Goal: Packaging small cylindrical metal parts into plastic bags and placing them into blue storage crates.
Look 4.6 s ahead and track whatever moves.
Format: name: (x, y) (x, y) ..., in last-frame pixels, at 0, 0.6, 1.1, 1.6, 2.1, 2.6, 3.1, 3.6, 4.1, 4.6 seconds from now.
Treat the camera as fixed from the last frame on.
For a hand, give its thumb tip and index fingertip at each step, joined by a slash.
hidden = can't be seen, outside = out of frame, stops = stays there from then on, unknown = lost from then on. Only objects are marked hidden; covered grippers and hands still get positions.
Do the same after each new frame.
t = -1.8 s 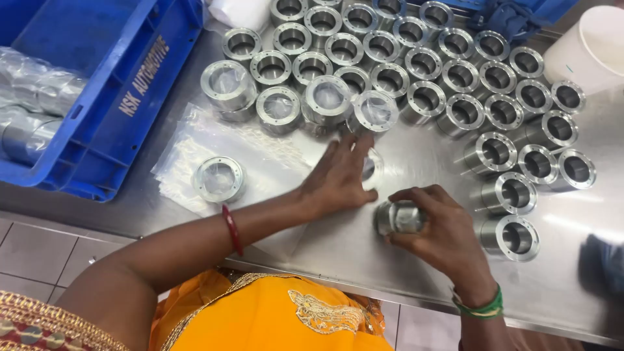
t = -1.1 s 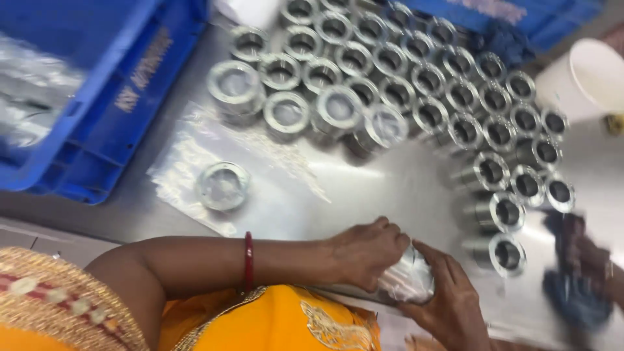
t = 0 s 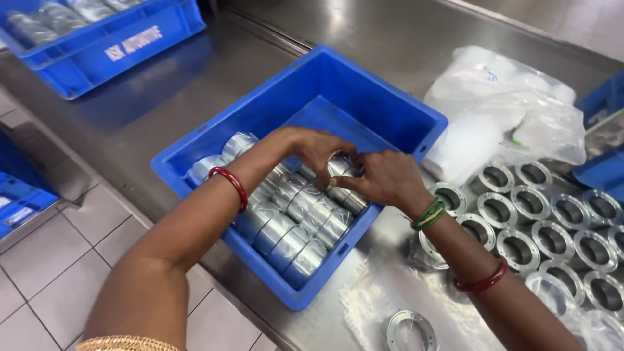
stack of bagged metal rings: hidden hidden (569, 316) outside outside outside (533, 286) (275, 117) (290, 144) (277, 142)
left hand: (320, 189)/(357, 163) (334, 196)/(353, 151) (570, 321)/(598, 274) outside/(581, 329) outside outside (486, 236)/(538, 228) (261, 105)/(295, 89) (278, 136)/(291, 129) (434, 268)/(437, 234)
right hand: (334, 186)/(359, 166) (503, 203)/(507, 191) outside/(573, 303) outside outside outside (493, 297)/(548, 241) (263, 147)/(286, 90) (285, 161)/(294, 128) (527, 281)/(526, 268)

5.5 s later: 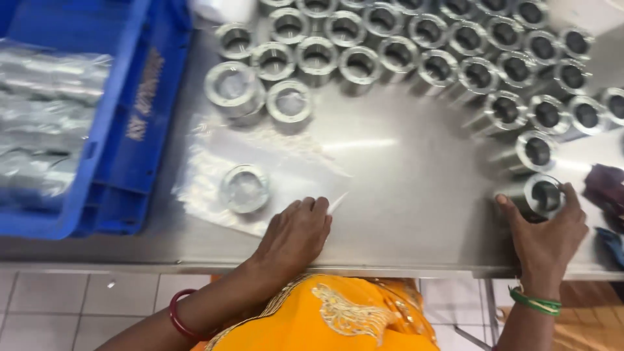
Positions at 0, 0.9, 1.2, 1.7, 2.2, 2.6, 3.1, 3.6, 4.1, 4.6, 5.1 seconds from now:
metal ring: (536, 197) (308, 189) (353, 208) (371, 199) (301, 104) (290, 104) stops
metal ring: (359, 68) (359, 68) (359, 68) (359, 68) (359, 68) (378, 85) (396, 167) (352, 200) (362, 195) (395, 201) (307, 140)
metal ring: (398, 57) (398, 57) (398, 57) (398, 57) (398, 57) (398, 57) (398, 57) (398, 57) (398, 57) (398, 57) (408, 80)
clear plastic bag: (317, 200) (352, 201) (391, 210) (378, 199) (320, 107) hidden hidden hidden hidden hidden hidden
clear plastic bag: hidden hidden hidden hidden hidden (327, 222) (330, 226) (351, 201) (394, 199) (399, 201) hidden
left hand: (328, 219)/(319, 215) (356, 197)/(348, 202) (361, 223)/(360, 191) (382, 218)/(357, 186) (344, 248)/(344, 228) (338, 234)/(329, 234) (336, 204)/(330, 208) (354, 193)/(341, 193) (352, 223)/(354, 179) (395, 236)/(377, 202) (333, 235)/(329, 237)
right hand: (497, 203)/(568, 189) (349, 235)/(370, 191) (375, 219)/(378, 207) (365, 233)/(386, 192) (325, 87)/(329, 79) (333, 73)/(357, 35) (368, 183)/(387, 136) (364, 201)/(368, 179) (390, 209)/(386, 200) (378, 214)/(412, 180) (377, 86)/(406, 64)

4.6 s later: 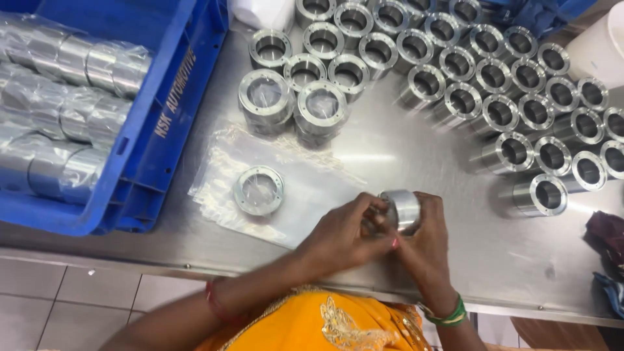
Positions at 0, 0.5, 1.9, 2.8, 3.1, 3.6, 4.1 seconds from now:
metal ring: (400, 211) (337, 140) stops
metal ring: (424, 85) (414, 94) (350, 204) (364, 122) (363, 117) stops
metal ring: (459, 103) (459, 103) (459, 103) (459, 103) (436, 104) (391, 185) (339, 204)
clear plastic bag: hidden (327, 232) (404, 203) (373, 124) hidden hidden hidden
left hand: (392, 246)/(376, 210) (327, 239)/(323, 240) (354, 225)/(349, 189) (341, 240)/(339, 224) (334, 240)/(327, 238) (332, 204)/(323, 212) (344, 190)/(331, 188)
right hand: (375, 223)/(411, 192) (384, 98)/(414, 80) (385, 221)/(386, 199) (376, 111)/(375, 120) (403, 101)/(421, 88) (374, 199)/(394, 153) (358, 202)/(368, 179)

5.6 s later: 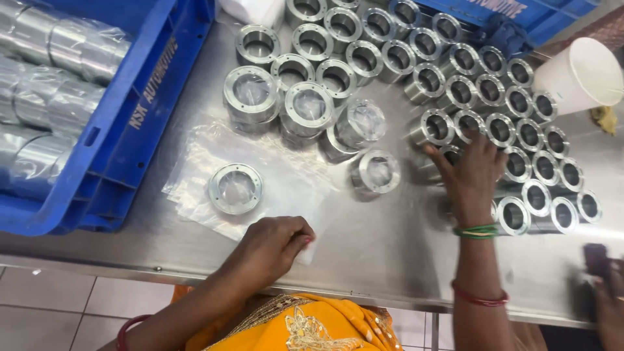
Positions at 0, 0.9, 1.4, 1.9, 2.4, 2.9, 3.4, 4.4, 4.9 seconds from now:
metal ring: (338, 144) (338, 144) (338, 144) (338, 144) (332, 153) (328, 158) (380, 229) outside (122, 25)
metal ring: (362, 123) (362, 123) (362, 123) (362, 123) (353, 131) (347, 141) (393, 239) outside (135, 31)
metal ring: (375, 174) (375, 174) (375, 174) (375, 174) (354, 174) (368, 213) (410, 249) outside (147, 37)
metal ring: (447, 161) (311, 208) (340, 206) (370, 211) (381, 162) (384, 210) (426, 259) outside (163, 45)
clear plastic bag: (307, 244) (327, 203) (370, 227) (371, 211) hidden hidden hidden hidden hidden
left hand: (311, 238)/(306, 238) (316, 200)/(304, 198) (325, 229)/(331, 194) (365, 225)/(348, 205) (344, 149)/(386, 118) (333, 153)/(371, 119) (370, 255)/(405, 209) outside (121, 48)/outside
right hand: (425, 151)/(464, 137) (321, 219)/(340, 183) (360, 230)/(366, 225) (357, 212)/(380, 198) (371, 174)/(390, 144) (365, 228)/(371, 194) (390, 276)/(411, 215) outside outside

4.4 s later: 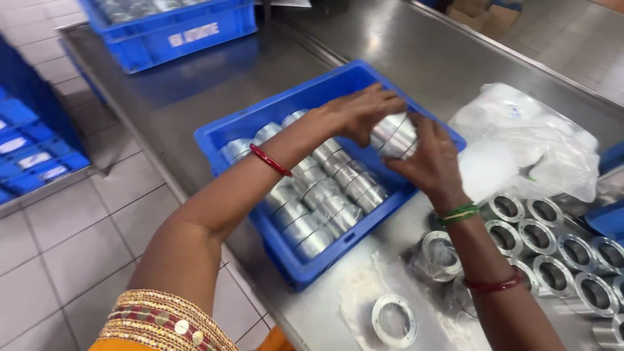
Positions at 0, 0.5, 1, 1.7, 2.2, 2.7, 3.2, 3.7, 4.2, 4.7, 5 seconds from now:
stack of bagged metal rings: (437, 256) (437, 256) (447, 256) outside outside outside (358, 86) (344, 121) (332, 112) (369, 134) hidden
metal ring: hidden hidden (501, 286) outside outside outside (364, 90) (348, 124) hidden hidden hidden
metal ring: (385, 129) (380, 168) (365, 146) (365, 146) (365, 146) (365, 146) (365, 146) hidden hidden hidden hidden
metal ring: (392, 135) (386, 174) (376, 155) (376, 155) (376, 155) (376, 155) (376, 155) hidden hidden hidden hidden
metal ring: (399, 139) (392, 181) (387, 165) (387, 165) (387, 165) (387, 165) (387, 165) hidden hidden hidden hidden
metal ring: (406, 145) (396, 189) (397, 176) (397, 176) (397, 176) (397, 176) (397, 176) hidden hidden hidden hidden
left hand: (363, 140)/(406, 110) (371, 180)/(397, 154) (447, 281)/(469, 229) outside outside outside (331, 83)/(371, 62) (331, 133)/(344, 109) (344, 133)/(359, 122) outside outside
right hand: (385, 160)/(413, 107) (406, 156)/(404, 149) (462, 306)/(468, 250) outside outside outside (338, 108)/(375, 64) (330, 132)/(349, 105) (361, 210)/(352, 187) outside outside

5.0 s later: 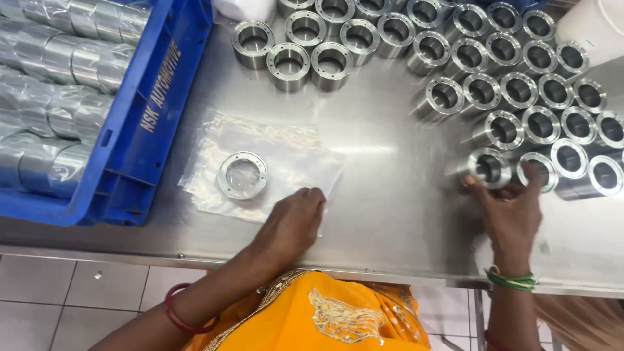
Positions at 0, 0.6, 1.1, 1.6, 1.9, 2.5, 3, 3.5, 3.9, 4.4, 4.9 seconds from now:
metal ring: (486, 170) (352, 195) (298, 170) (357, 182) (374, 192) (338, 112) stops
metal ring: (441, 98) (441, 98) (441, 98) (441, 98) (441, 98) (441, 98) (390, 192) (348, 198) (356, 196) (377, 207) (386, 117)
clear plastic bag: (317, 200) (332, 217) (338, 171) (372, 212) (389, 197) hidden hidden hidden hidden hidden hidden
clear plastic bag: hidden hidden hidden hidden hidden hidden (324, 221) (350, 203) (392, 194) (379, 208) (386, 117)
left hand: (319, 210)/(316, 204) (332, 192)/(330, 199) (388, 182)/(376, 176) (367, 195)/(355, 174) (399, 225)/(377, 195) (333, 218)/(334, 219) (332, 199)/(324, 199) (349, 188)/(339, 186) (348, 215)/(347, 170) (380, 217)/(372, 174) (337, 245)/(336, 214)
right hand: (466, 182)/(520, 167) (365, 207)/(360, 168) (348, 207)/(363, 177) (369, 209)/(367, 201) (377, 213)/(402, 180) (387, 108)/(401, 91) (365, 207)/(383, 163) (345, 205)/(356, 177) (387, 199)/(392, 191) (368, 236)/(387, 202) (388, 103)/(390, 90)

